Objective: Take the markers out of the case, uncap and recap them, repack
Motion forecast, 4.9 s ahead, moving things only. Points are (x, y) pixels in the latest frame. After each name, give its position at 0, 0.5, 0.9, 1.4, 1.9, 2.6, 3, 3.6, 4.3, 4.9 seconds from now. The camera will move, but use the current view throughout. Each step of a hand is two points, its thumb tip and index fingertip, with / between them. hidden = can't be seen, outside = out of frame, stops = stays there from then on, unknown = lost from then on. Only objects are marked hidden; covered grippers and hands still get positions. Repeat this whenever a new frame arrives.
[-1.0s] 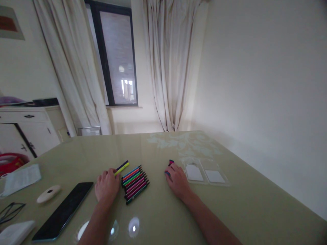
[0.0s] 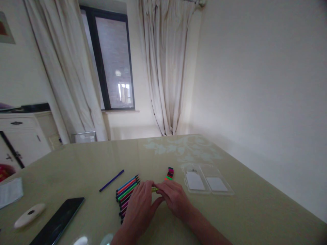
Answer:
yellow marker: (152, 189) (128, 180) (122, 177) (124, 177) (123, 183) stops
purple marker: (112, 180) (112, 180) (112, 180) (112, 180) (113, 179) (155, 184) (138, 180) (126, 178) hidden hidden
bunch of colored markers: (127, 197) (127, 197) (127, 197) (127, 197) (127, 197) (127, 197) (127, 197) (127, 197) (132, 187) (130, 185)
yellow marker cap: (156, 169) (174, 172) (168, 177) (163, 181) (164, 184) stops
purple marker cap: (122, 172) (122, 172) (122, 172) (122, 172) (121, 172) (163, 181) (173, 171) (163, 184) hidden hidden
left hand: (161, 195)/(155, 187) (129, 183)/(130, 177) (118, 181)/(123, 175) (119, 179)/(121, 178) (110, 180)/(111, 176) (153, 187)/(154, 181) (140, 182)/(137, 180) (122, 176)/(123, 175) (139, 186)/(129, 176) (136, 180)/(125, 171)
right hand: (157, 191)/(152, 187) (174, 172)/(171, 167) (170, 179)/(164, 177) (166, 183)/(162, 183) (167, 186)/(165, 187) (163, 184)/(159, 181) (174, 172)/(170, 170) (164, 186)/(162, 186) (164, 186)/(162, 186) (164, 181)/(163, 183)

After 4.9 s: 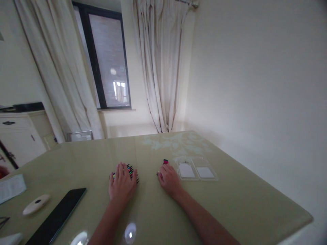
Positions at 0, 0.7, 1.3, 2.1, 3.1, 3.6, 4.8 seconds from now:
dark green marker: (131, 193) (131, 193) (131, 193) hidden hidden hidden (150, 175)
bunch of colored markers: (128, 175) (125, 184) (125, 184) (128, 177) (130, 177) (130, 177) (128, 179)
left hand: (134, 172)/(124, 165) (156, 184)/(154, 192) (156, 185)/(154, 193) (127, 174)/(121, 171) (137, 178)/(136, 175) (137, 183)/(138, 182) (149, 179)/(152, 175)
right hand: (159, 172)/(159, 174) (162, 168)/(164, 175) (155, 173)/(158, 164) (150, 167)/(161, 157) (166, 159)/(164, 158) (162, 170)/(160, 169) (164, 166)/(162, 165)

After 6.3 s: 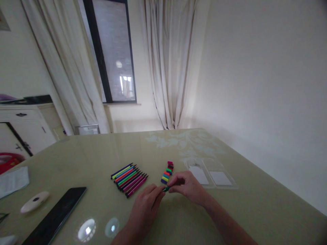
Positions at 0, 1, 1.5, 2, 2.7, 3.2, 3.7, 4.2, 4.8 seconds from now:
purple marker: (121, 169) (121, 169) (121, 169) (121, 169) (121, 169) (122, 169) (122, 166) (153, 173) (158, 178)
dark green marker: (165, 190) (161, 195) (159, 198) (161, 187) (171, 207) (164, 211) stops
purple marker cap: (164, 182) (164, 182) (164, 182) (164, 183) (165, 183) (166, 184) (167, 184) (172, 170) (168, 176)
dark green marker cap: (168, 187) hidden hidden (165, 182) (177, 205) stops
left hand: (163, 192)/(167, 189) (163, 193)/(167, 195) (160, 202)/(163, 194) (161, 196)/(164, 188) (168, 201)/(168, 203) (114, 172)/(114, 170) (115, 170)/(116, 169) (147, 174)/(146, 171) (153, 181)/(153, 177)
right hand: (167, 191)/(168, 187) (165, 194)/(166, 192) (163, 198)/(163, 196) (167, 176)/(164, 176) (167, 184)/(166, 184) (167, 186)/(167, 185) (167, 186)/(167, 185) (173, 170)/(171, 169) (170, 176)/(168, 175)

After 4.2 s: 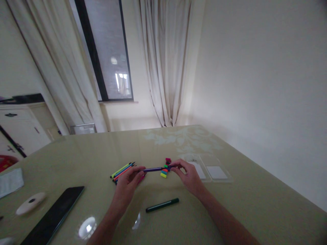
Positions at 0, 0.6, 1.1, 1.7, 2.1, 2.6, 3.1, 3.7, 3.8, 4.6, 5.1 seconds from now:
yellow marker: (120, 171) (120, 171) (120, 171) (123, 165) (124, 161) (152, 171) (152, 170) (158, 174) (157, 174) (160, 195) (160, 195)
purple marker: (152, 169) (157, 175) (161, 183) (161, 203) stops
pink marker: (136, 184) (136, 184) (136, 184) (136, 184) (136, 184) hidden hidden hidden hidden (141, 179) (140, 183)
yellow marker cap: (163, 176) (163, 176) (163, 176) (165, 177) (167, 176) (168, 170) (169, 168) (168, 172) (167, 173) (172, 193) (172, 193)
purple marker cap: (170, 167) (166, 173) (168, 179) (174, 198) stops
left hand: (145, 172)/(145, 168) (152, 177)/(152, 174) (155, 188)/(157, 187) unknown
right hand: (171, 167)/(169, 166) (168, 172)/(166, 171) (167, 173)/(166, 176) (167, 179)/(165, 180) (168, 176)/(167, 176) (167, 170)/(167, 168) (168, 169)/(168, 168) (168, 172)/(166, 171) (167, 173)/(166, 171) (166, 175)/(164, 174) (168, 171)/(165, 172)

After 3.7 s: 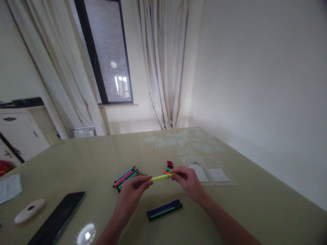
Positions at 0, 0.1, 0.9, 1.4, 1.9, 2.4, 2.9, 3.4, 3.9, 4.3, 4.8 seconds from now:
yellow marker: (159, 178) (159, 178) (162, 202) stops
pink marker: hidden hidden (142, 183) (142, 188) (142, 188) (147, 186) (150, 183) (149, 179) (153, 181) (159, 181) (160, 182)
yellow marker cap: (170, 176) (169, 176) (175, 198) stops
pink marker cap: hidden hidden hidden (170, 163) (170, 163) (170, 163) (169, 161) (168, 167) (167, 176) (165, 178) (166, 180)
left hand: (152, 181)/(152, 178) (153, 182)/(152, 179) (140, 186)/(138, 188) (129, 179)/(129, 181) (140, 179)/(139, 183) (147, 185)/(145, 189) (148, 183)/(148, 186) (150, 179)/(151, 179) (154, 182)/(155, 181) (157, 183)/(158, 183) (158, 185)/(159, 187)
right hand: (169, 176)/(168, 174) (169, 177)/(167, 175) (168, 179)/(165, 178) (170, 175)/(166, 175) (173, 171)/(169, 172) (177, 171)/(169, 167) (170, 160)/(170, 164) unknown

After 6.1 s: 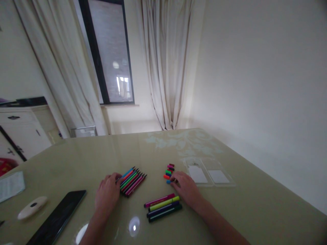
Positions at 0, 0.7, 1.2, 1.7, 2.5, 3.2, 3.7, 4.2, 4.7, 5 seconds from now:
light blue marker: (126, 174) (155, 176) (156, 176) (160, 181) (158, 193) stops
orange marker: (127, 176) (127, 176) (127, 176) (127, 176) (130, 171) (160, 182) (160, 198) stops
dark blue marker: (128, 178) (128, 178) (128, 178) (128, 178) (128, 178) (128, 178) (131, 175) (133, 173) (130, 176) (144, 170)
bunch of colored markers: (133, 182) (133, 182) (133, 182) (133, 182) (133, 182) (133, 182) (133, 182) (139, 179) (137, 183) (137, 183)
light blue marker cap: (169, 182) (169, 173) (170, 173) (168, 180) (168, 187) stops
orange marker cap: (167, 177) (167, 177) (167, 177) (167, 177) (167, 178) (166, 179) (172, 194) stops
left hand: (120, 177)/(121, 178) (149, 179)/(150, 178) (150, 178)/(151, 176) (153, 182)/(153, 180) (128, 173)/(129, 173) (154, 183)/(157, 182) (145, 180)/(146, 182) (138, 181)/(137, 184) (124, 178)/(125, 181) (138, 174)/(140, 174)
right hand: (172, 182)/(170, 182) (171, 173)/(170, 171) (172, 173)/(169, 171) (168, 178)/(167, 177) (168, 177)/(168, 178) (167, 177)/(166, 177) (172, 177)/(168, 176) (173, 178)/(169, 177) (173, 177)/(169, 175) (170, 173)/(168, 171)

